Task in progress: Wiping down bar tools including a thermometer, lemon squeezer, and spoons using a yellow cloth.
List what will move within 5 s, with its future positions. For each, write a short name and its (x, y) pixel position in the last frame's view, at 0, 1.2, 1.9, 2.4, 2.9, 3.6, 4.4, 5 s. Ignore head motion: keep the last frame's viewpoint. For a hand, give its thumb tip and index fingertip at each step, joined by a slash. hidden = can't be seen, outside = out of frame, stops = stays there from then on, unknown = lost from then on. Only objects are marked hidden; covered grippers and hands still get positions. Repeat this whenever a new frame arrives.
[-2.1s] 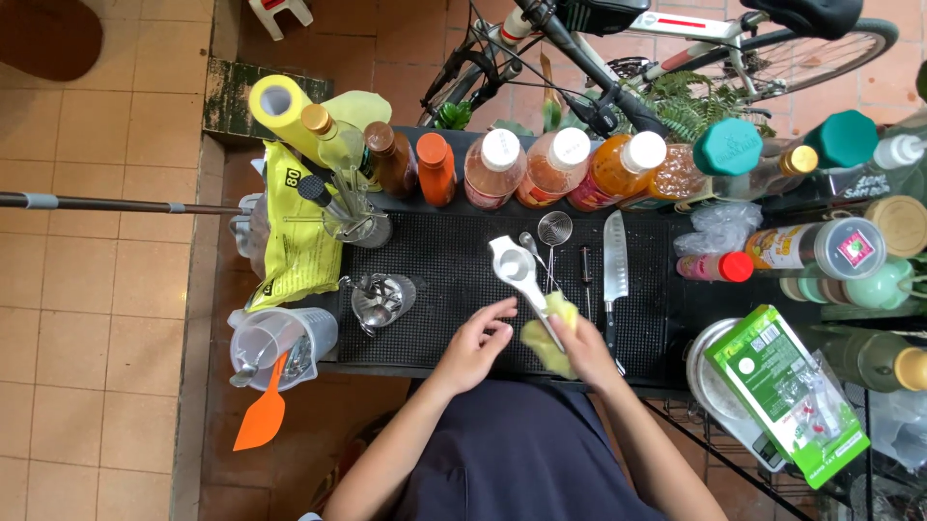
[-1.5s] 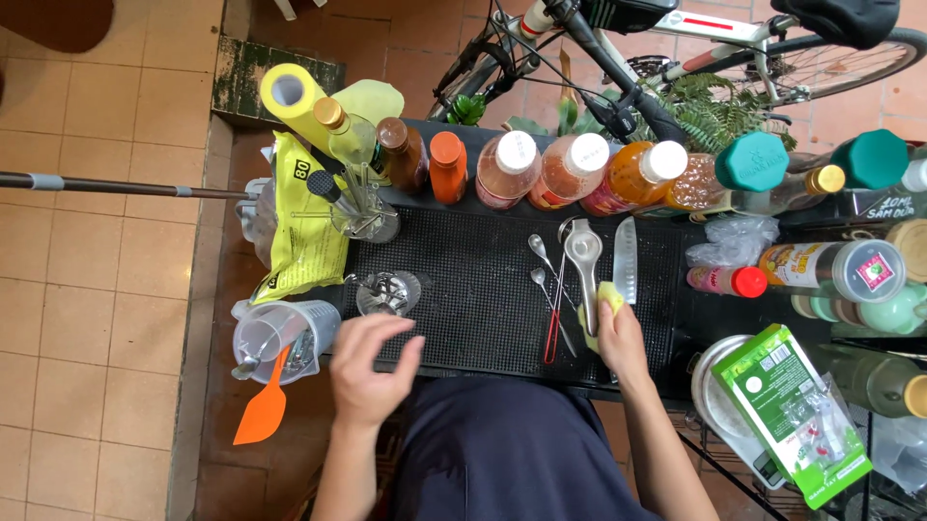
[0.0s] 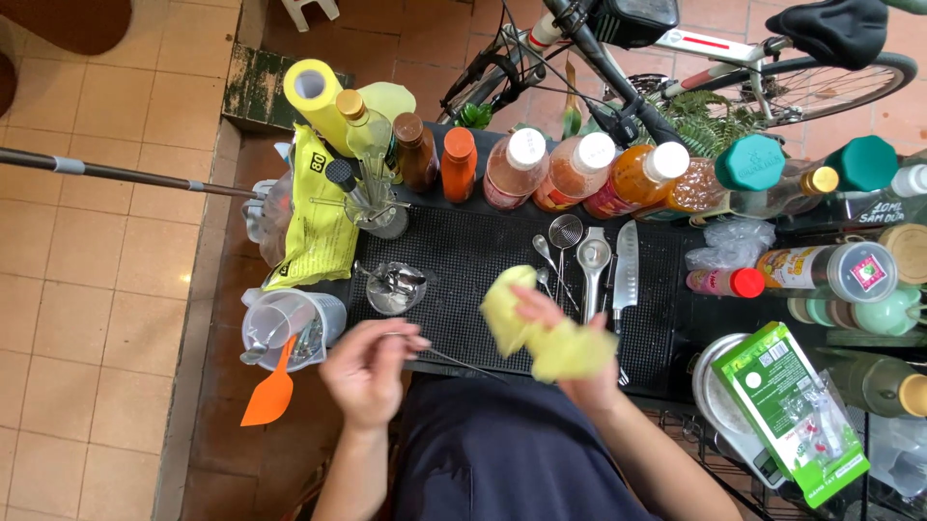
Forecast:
yellow cloth: (539, 330) (497, 379) (470, 376) (485, 378) (557, 383) (550, 381) (575, 410) (585, 403)
long metal spoon: (452, 360) (469, 345) (428, 331) (463, 337) (535, 352) (541, 357) (569, 394) (577, 367)
left hand: (395, 333)/(401, 323) (466, 338)/(469, 327) (403, 320)/(402, 308) (439, 323)/(441, 315) (492, 328)/(487, 321) (526, 350)/(523, 347) (534, 383)/(528, 382) (562, 349)/(575, 333)
right hand: (597, 316)/(519, 304) (498, 366)/(500, 370) (472, 364)/(462, 356) (493, 365)/(485, 357) (569, 372)/(559, 362) (553, 367)/(546, 372) (566, 400)/(557, 398) (583, 382)/(570, 396)

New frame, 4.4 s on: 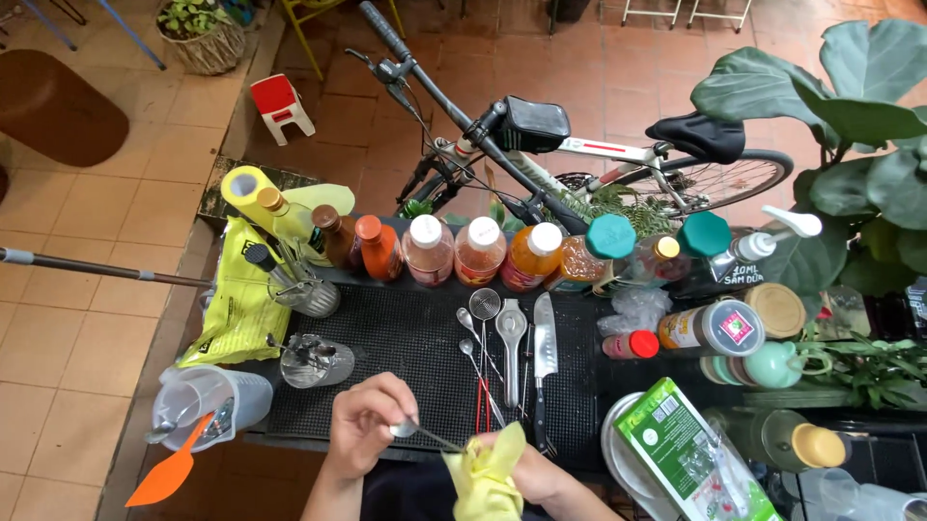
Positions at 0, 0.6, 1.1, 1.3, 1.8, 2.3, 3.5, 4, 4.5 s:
yellow cloth: (487, 476) (479, 461) (474, 469) (459, 461) (453, 461) (460, 457) (501, 383) (536, 363) (534, 357)
long metal spoon: (436, 439) (463, 419) (413, 427) (411, 424) (444, 423) (410, 415) hidden (505, 403) (502, 398)
left hand: (400, 427)/(399, 428) (449, 402)/(463, 385) (328, 408)/(337, 406) (371, 399)/(394, 382) (450, 402)/(462, 384) (384, 384)/(362, 403) (485, 432)/(490, 423) (492, 433)/(488, 429) (485, 413)/(473, 416)
right hand: (477, 464)/(470, 463) (477, 438)/(467, 455) (469, 445)/(453, 453) (462, 439)/(446, 440) (456, 438)/(454, 443) (466, 434)/(449, 436) (515, 391)/(506, 377) (545, 359)/(546, 339) (556, 360)/(542, 345)

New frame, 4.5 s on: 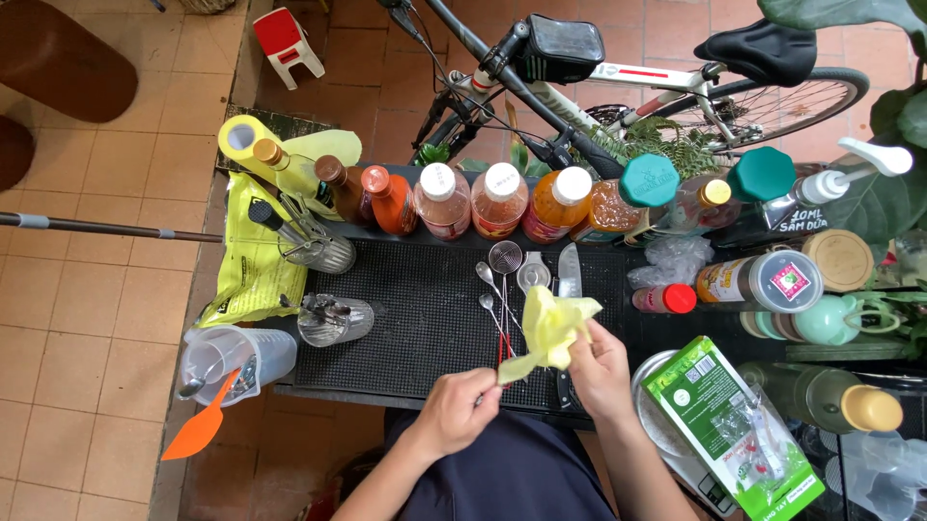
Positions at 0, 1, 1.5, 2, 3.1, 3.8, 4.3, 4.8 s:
yellow cloth: (550, 329) (562, 338) (507, 363) (573, 318) (573, 337) (527, 357) (577, 329) (573, 334)
long metal spoon: (517, 375) (529, 359) (533, 336) (534, 354) (534, 373) (547, 342) (522, 373) (515, 378)
left hand: (499, 392)/(487, 395) (492, 388)/(477, 392) (502, 386)/(503, 386) (504, 389)/(492, 396) (508, 398)/(497, 399) (501, 384)/(509, 387) (498, 392)/(493, 396) (490, 393)/(487, 406)
right hand: (574, 332)/(560, 315) (572, 337)/(569, 323) (512, 365)/(506, 352) (577, 319)/(573, 306) (582, 337)/(582, 317) (524, 369)/(519, 359) (582, 331)/(577, 315) (584, 326)/(575, 308)

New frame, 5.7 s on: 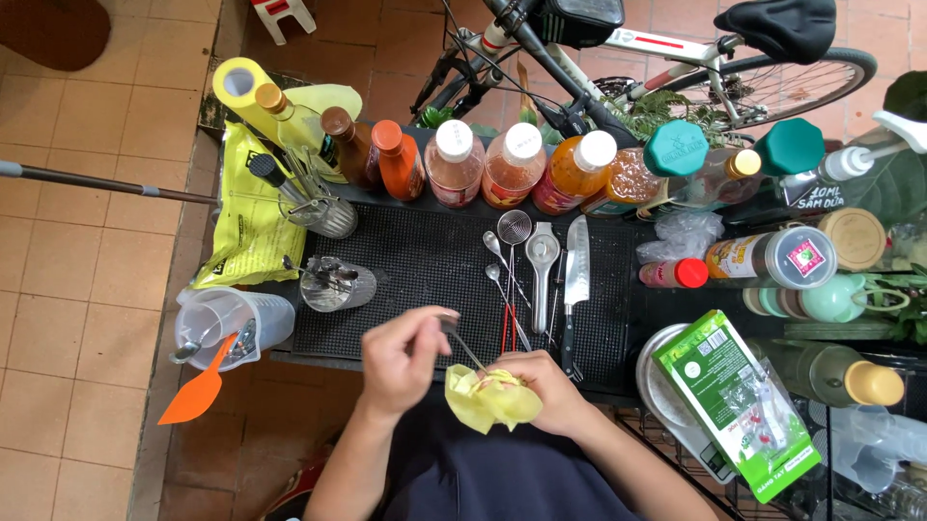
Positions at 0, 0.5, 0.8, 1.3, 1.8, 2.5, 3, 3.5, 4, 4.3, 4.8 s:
yellow cloth: (490, 398) (498, 381) (521, 352) (574, 306) (553, 320) (540, 335) (518, 348) (579, 326) (560, 327) (590, 317) (568, 328)
long metal spoon: (465, 349) (481, 342) (510, 359) (550, 381) (499, 347) (485, 337) (544, 337) (522, 359) (497, 340) (456, 289) (469, 300)
left hand: (440, 321)/(455, 315) (460, 321)/(465, 308) (491, 338)/(503, 309) (524, 376)/(522, 391) (477, 358)/(478, 369) (449, 336)/(447, 346) (488, 363)/(480, 373) (485, 374)/(474, 384) (467, 351)/(462, 367) (434, 320)/(446, 334) (477, 337)/(485, 337)
right hand: (487, 403)/(476, 378) (499, 381)/(488, 359) (516, 348)/(509, 331) (576, 311)/(578, 284) (554, 332)/(564, 307) (543, 334)/(540, 317) (524, 345)/(515, 340) (595, 323)/(588, 306) (569, 335)/(567, 316) (600, 329)/(597, 307) (609, 325)/(565, 300)

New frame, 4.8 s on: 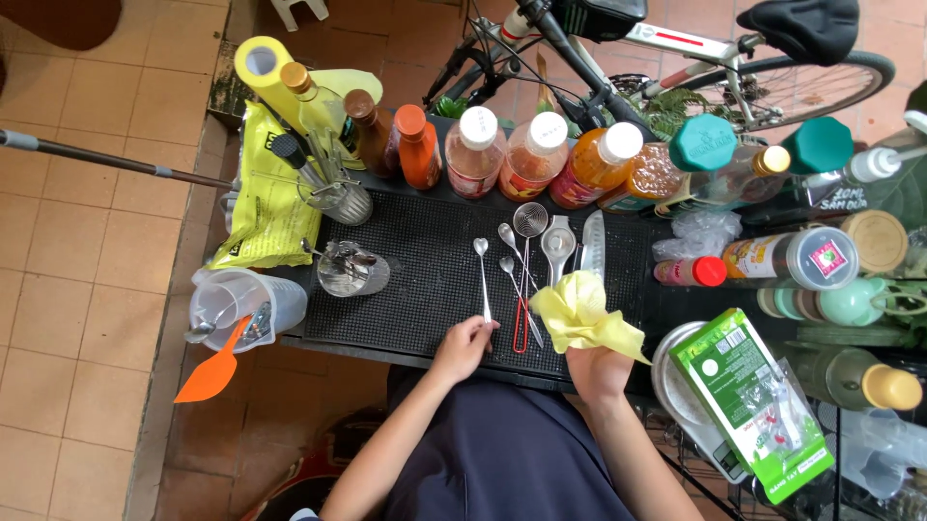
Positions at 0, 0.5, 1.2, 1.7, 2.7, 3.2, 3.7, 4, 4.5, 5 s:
yellow cloth: (585, 317) (578, 307) (555, 309) (512, 330) (499, 393) (508, 370) (545, 353) (547, 347) (534, 366) (559, 368)
long metal spoon: hidden hidden (331, 271) (484, 351) (460, 336) (481, 336) (500, 343) (502, 335) (490, 331) (546, 348)
left hand: (489, 325)/(497, 326) (386, 279)/(373, 263) (306, 279)/(309, 255) (449, 313)/(465, 304) (431, 306)/(444, 293) (457, 316)/(461, 314) (467, 322)/(473, 319) (488, 325)/(491, 322) (452, 301)/(460, 299) (533, 328)/(536, 324)
right hand: (627, 315)/(582, 289) (600, 303)/(574, 282) (581, 300)/(556, 285) (539, 327)/(511, 314) (510, 379)/(496, 370) (520, 355)/(506, 345) (565, 334)/(544, 329) (551, 356)/(539, 330) (537, 363)/(533, 350) (560, 366)/(555, 353)

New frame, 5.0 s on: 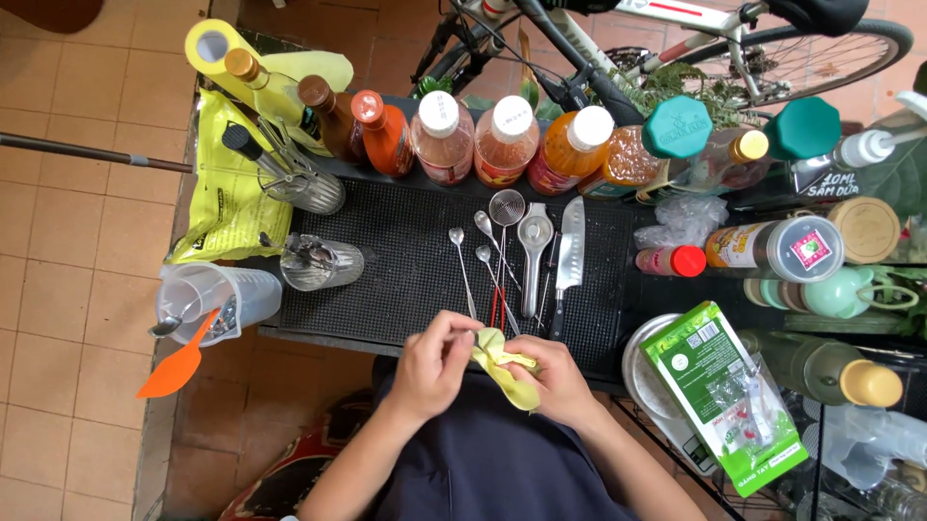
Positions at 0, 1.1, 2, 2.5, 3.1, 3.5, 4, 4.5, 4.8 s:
yellow cloth: (505, 368) (485, 357) (542, 334) (537, 331) (532, 309) (531, 323) (536, 317) (541, 308) (538, 317)
long metal spoon: (482, 352) hidden (500, 357) (502, 340) (505, 318) (498, 334) (491, 333) (498, 326) (497, 336)
left hand: (469, 332)/(474, 326) (458, 334)/(465, 323) (494, 370)/(498, 365) (482, 366)/(486, 377) (476, 333)/(479, 353) (471, 342)/(464, 371) (466, 345)/(463, 375) (469, 340)/(461, 369) (470, 342)/(467, 368)
right hand: (507, 366)/(502, 353) (475, 340)/(463, 328) (555, 309)/(555, 298) (552, 309)/(548, 306) (548, 296)/(540, 282) (540, 310)/(549, 295) (540, 317)/(595, 268) (541, 307)/(544, 288) (550, 310)/(548, 305)

